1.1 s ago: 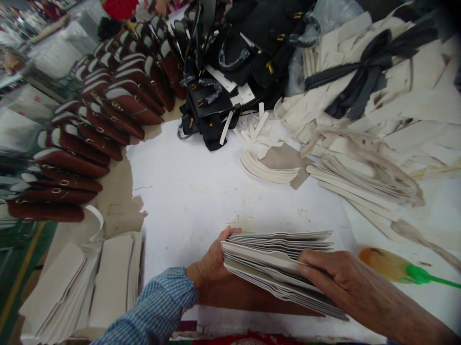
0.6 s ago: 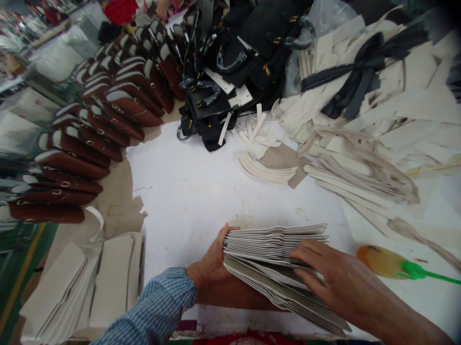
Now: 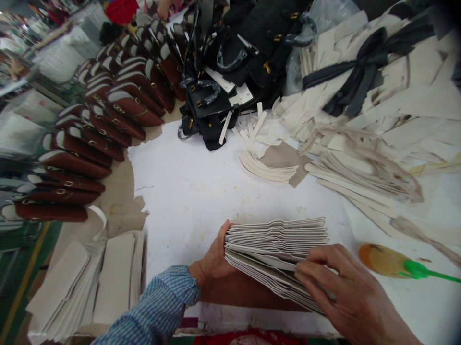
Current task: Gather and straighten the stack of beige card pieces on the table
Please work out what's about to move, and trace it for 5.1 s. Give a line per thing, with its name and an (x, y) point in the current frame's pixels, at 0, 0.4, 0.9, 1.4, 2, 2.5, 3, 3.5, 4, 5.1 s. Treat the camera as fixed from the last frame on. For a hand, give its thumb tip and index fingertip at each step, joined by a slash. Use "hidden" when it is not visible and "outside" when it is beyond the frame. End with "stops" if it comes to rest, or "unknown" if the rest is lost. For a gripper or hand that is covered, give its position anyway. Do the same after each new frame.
stack of beige card pieces: (277, 257) (276, 256) (276, 250) (277, 253) (275, 254) (274, 250) (275, 249) (273, 240) (275, 241) (271, 226)
left hand: (248, 270)/(226, 223) (247, 269)/(225, 223) (250, 269)/(228, 221) (247, 269)/(226, 222) (246, 267)/(237, 229) (245, 267)/(246, 235) (245, 262)/(228, 223) (242, 260)/(230, 226) (244, 256)/(222, 218) (244, 244)/(222, 199)
right hand: (301, 270)/(295, 271) (295, 266)/(292, 268) (285, 268)/(281, 276) (289, 260)/(290, 272) (288, 264)/(288, 278) (279, 270)/(262, 259) (360, 312)/(388, 277) (302, 269)/(333, 226) (304, 262)/(313, 225) (292, 246)/(312, 211)

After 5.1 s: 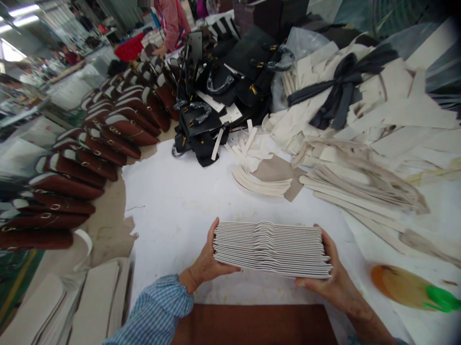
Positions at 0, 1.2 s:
stack of beige card pieces: (269, 249) (267, 259)
right hand: (294, 274)/(314, 229) (301, 282)/(317, 245)

